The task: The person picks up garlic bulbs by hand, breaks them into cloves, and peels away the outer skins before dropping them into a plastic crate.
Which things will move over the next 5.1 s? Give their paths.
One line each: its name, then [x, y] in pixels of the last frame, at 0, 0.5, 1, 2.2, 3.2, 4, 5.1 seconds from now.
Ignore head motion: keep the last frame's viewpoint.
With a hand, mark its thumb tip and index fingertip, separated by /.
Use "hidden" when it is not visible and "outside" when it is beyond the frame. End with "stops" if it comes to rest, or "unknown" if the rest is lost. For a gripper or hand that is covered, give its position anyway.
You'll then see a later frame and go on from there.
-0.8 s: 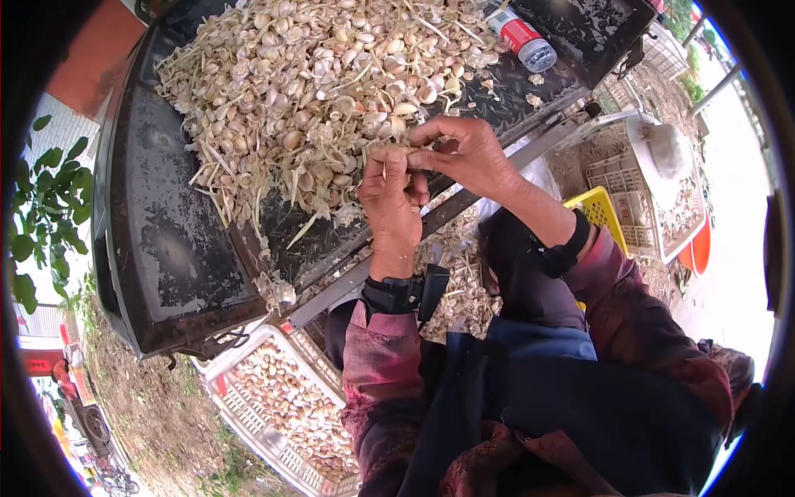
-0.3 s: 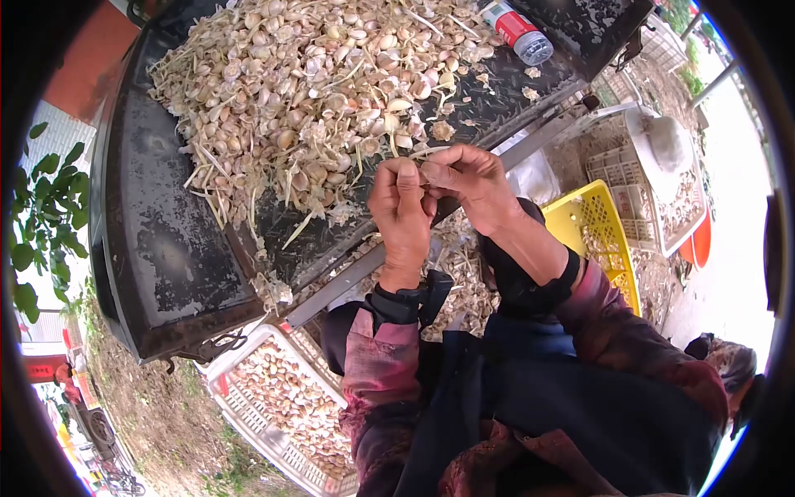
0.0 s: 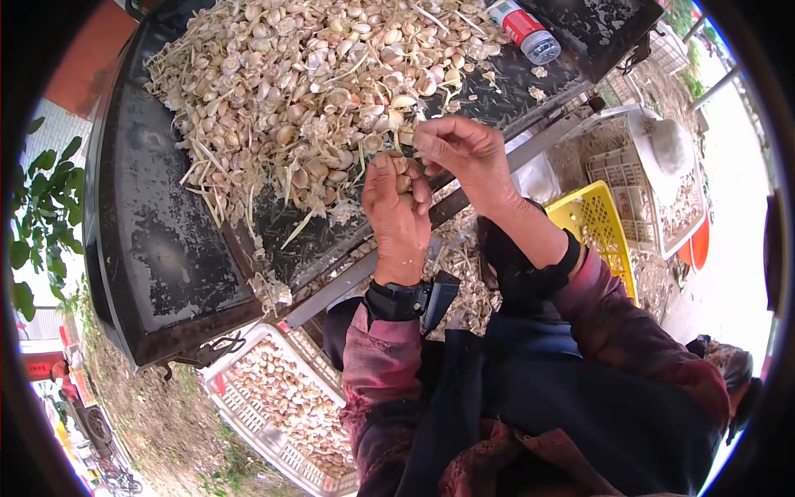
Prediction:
handful of garlic cloves: [402, 175] [399, 186] [425, 197] [384, 185] [388, 185] [378, 194] [385, 192]
garlic clove with papery skin: [409, 134] [418, 126] [427, 159] [400, 156] [390, 147] hidden hidden
pale garlic clove: [395, 119] [395, 119] [395, 119] [395, 119] hidden [380, 164] [377, 162]
left hand: [377, 158]/[398, 163] [377, 152]/[394, 144] [411, 167]/[424, 170] [408, 162]/[398, 150] [378, 151]/[383, 139] [390, 160]/[395, 155] [368, 163]/[387, 162]
right hand: [423, 145]/[421, 140] [422, 109]/[420, 119] [440, 162]/[433, 161] [408, 149]/[401, 148] [398, 115]/[402, 105] [399, 155]/[402, 158] [426, 133]/[418, 133]

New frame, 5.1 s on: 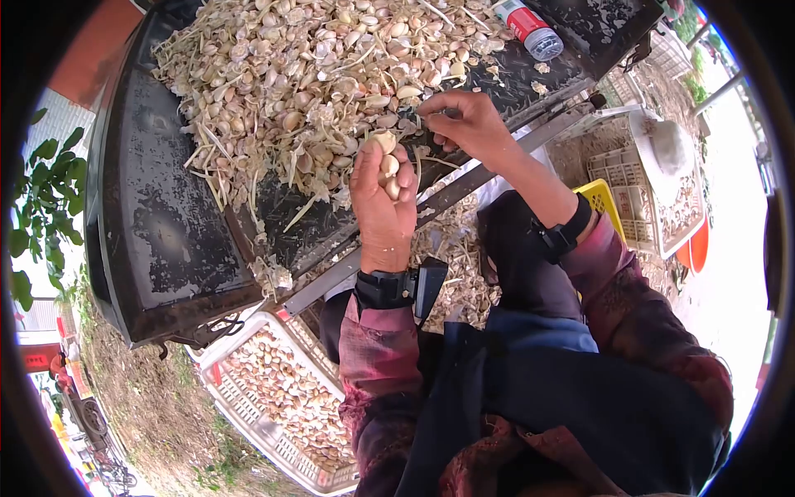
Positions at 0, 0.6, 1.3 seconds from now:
handful of garlic cloves: [390, 175] [373, 175] [390, 173]
small unpeeled garlic piece: [406, 125] [388, 121] [373, 136]
left hand: [374, 146]/[393, 146] [346, 146]/[362, 143] [360, 140]/[388, 144]
right hand: [431, 121]/[423, 121] [390, 134]/[387, 120] [388, 135]/[378, 129]

